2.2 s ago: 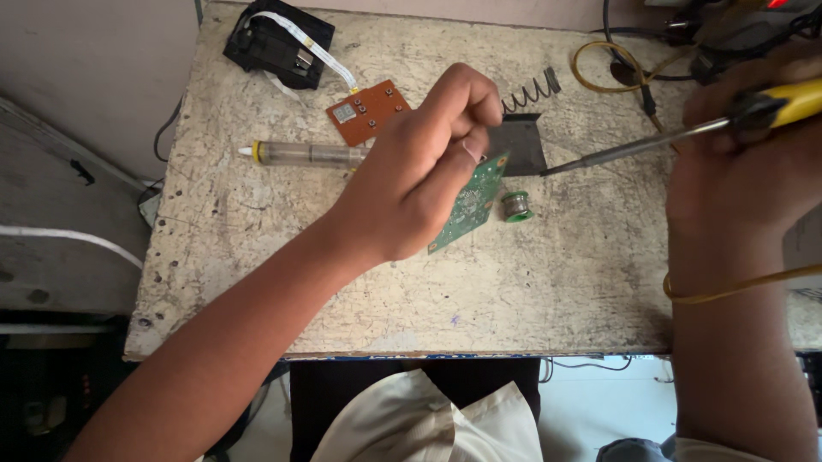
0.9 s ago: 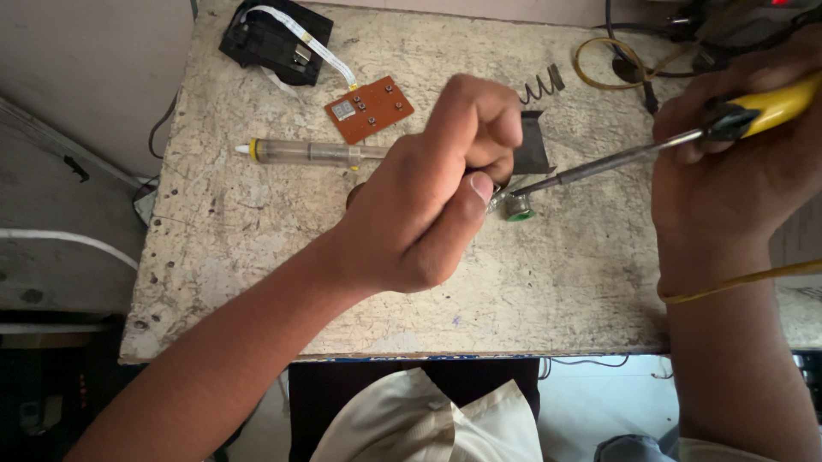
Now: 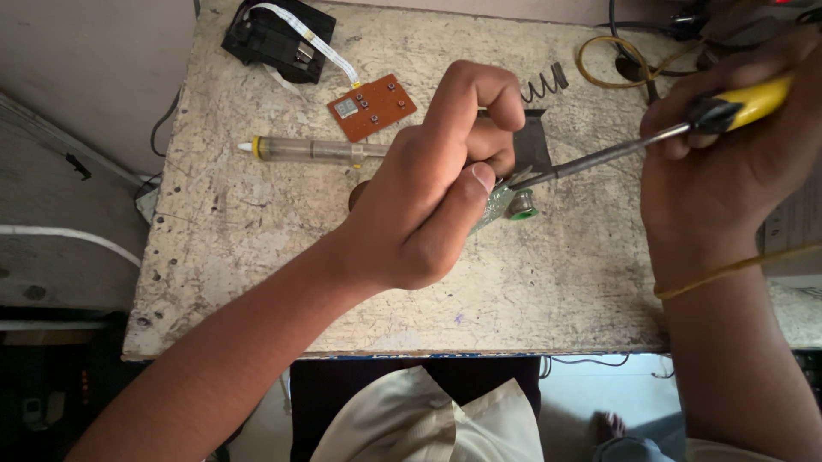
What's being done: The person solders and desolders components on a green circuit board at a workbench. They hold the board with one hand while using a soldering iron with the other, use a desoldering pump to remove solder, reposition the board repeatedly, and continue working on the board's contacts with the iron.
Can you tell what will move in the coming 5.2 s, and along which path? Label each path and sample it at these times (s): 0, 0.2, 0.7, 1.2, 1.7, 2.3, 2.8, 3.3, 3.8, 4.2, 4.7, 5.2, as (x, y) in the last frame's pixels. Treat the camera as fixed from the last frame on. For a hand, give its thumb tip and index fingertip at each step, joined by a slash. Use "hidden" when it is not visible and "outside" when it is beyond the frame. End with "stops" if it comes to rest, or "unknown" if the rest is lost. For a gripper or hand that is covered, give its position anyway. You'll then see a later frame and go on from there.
green circuit board: (493, 207) (490, 206) (485, 210) (481, 212) (483, 204) (485, 199) (479, 202) (487, 185) (494, 175) (496, 170) (485, 151) (455, 196)
yellow-handled soldering iron: (685, 128) (685, 124) (677, 127) (671, 131) (670, 129) (666, 128) (664, 129) (664, 127) (664, 125) (666, 126) (657, 126) (660, 140)
left hand: (475, 177)/(502, 127) (473, 173)/(500, 119) (468, 172)/(504, 116) (460, 174)/(507, 107) (458, 173)/(509, 112) (461, 171)/(514, 117) (462, 164)/(508, 121) (462, 163)/(505, 128) (460, 175)/(506, 143) (464, 175)/(515, 147) (479, 162)/(495, 151) (458, 123)/(502, 150)
right hand: (777, 102)/(723, 137) (778, 100)/(722, 135) (785, 100)/(720, 135) (788, 97)/(715, 132) (793, 95)/(713, 129) (794, 85)/(710, 127) (788, 94)/(709, 130) (791, 87)/(716, 125) (784, 83)/(706, 129) (787, 86)/(710, 132) (787, 93)/(705, 130) (786, 106)/(706, 144)

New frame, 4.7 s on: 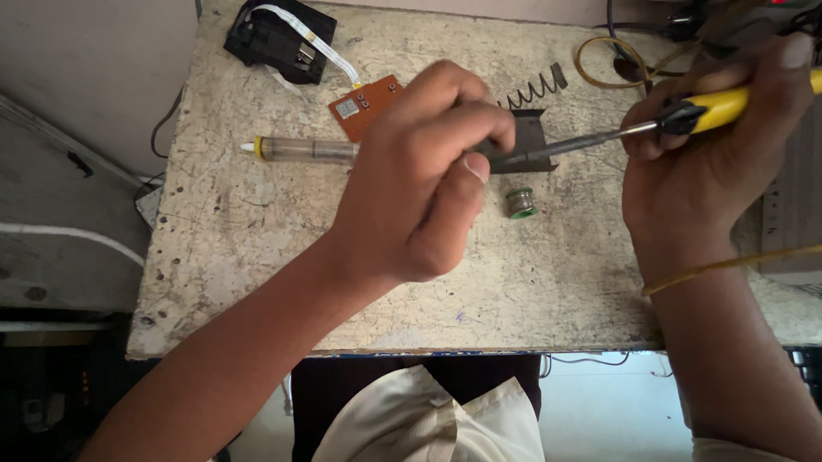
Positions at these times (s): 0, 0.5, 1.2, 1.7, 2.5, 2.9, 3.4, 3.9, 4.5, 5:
green circuit board: (485, 151) (456, 195) (451, 209) (463, 216) (470, 221) (470, 221) (476, 230) (479, 232) (453, 243) (456, 241)
yellow-handled soldering iron: (655, 126) (658, 140) (677, 156) (681, 140) (655, 129) (647, 128) (651, 133) (700, 131) (753, 138) (736, 139)
left hand: (479, 162)/(495, 151) (459, 123)/(502, 150) (449, 107)/(497, 156) (467, 112)/(509, 171) (429, 152)/(474, 179) (428, 149)/(473, 172) (445, 179)/(516, 125) (441, 180)/(521, 141) (290, 62)/(466, 137) (317, 83)/(476, 129)
right hand: (783, 93)/(702, 130) (782, 106)/(703, 144) (791, 109)/(715, 152) (788, 90)/(715, 136) (745, 75)/(686, 126) (737, 72)/(678, 126) (752, 71)/(684, 131) (796, 86)/(729, 128) (814, 93)/(775, 137) (794, 86)/(771, 140)

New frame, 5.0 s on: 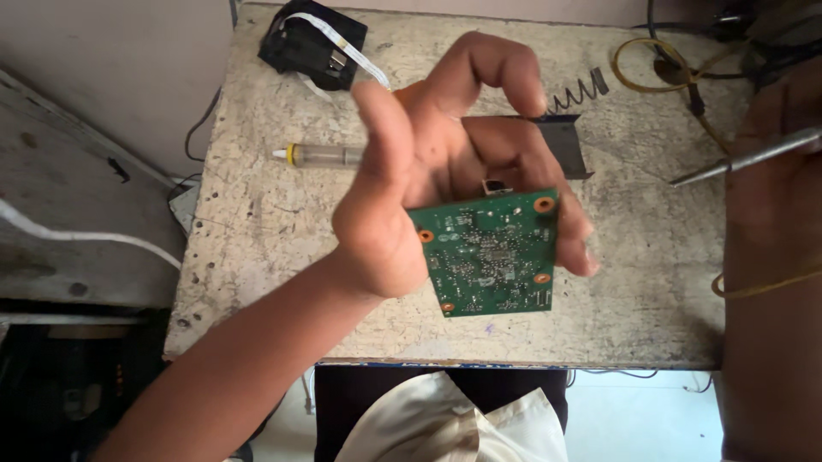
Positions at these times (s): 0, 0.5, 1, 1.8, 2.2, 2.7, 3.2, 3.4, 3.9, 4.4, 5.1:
green circuit board: (491, 253) (496, 250) (499, 233) (492, 225) (494, 232) (494, 233) (502, 223) (515, 207) (506, 219) (484, 219) (469, 208)
yellow-handled soldering iron: (786, 144) (791, 147) (796, 151) (747, 181) (747, 167) (749, 160) (722, 148) (695, 143) (704, 146) (742, 210) (681, 262)
left hand: (356, 94)/(512, 137) (405, 116)/(523, 137) (423, 119)/(531, 128) (405, 74)/(524, 110) (423, 112)/(529, 124) (425, 118)/(533, 122) (454, 209)/(543, 115) (460, 237)/(549, 121) (483, 284)/(555, 127) (357, 140)/(521, 85) (305, 86)/(497, 53)

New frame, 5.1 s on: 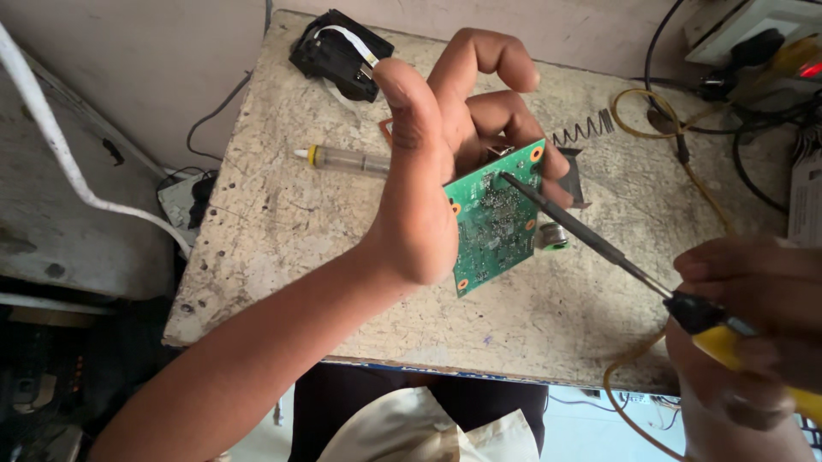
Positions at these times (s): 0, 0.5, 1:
green circuit board: (493, 221) (490, 218) (479, 208)
yellow-handled soldering iron: (667, 294) (640, 299) (584, 304)
left hand: (372, 93)/(526, 86) (372, 92)/(521, 80) (447, 135)/(496, 79)
right hand: (729, 371)/(711, 335) (691, 382)/(705, 356) (580, 347)/(614, 351)

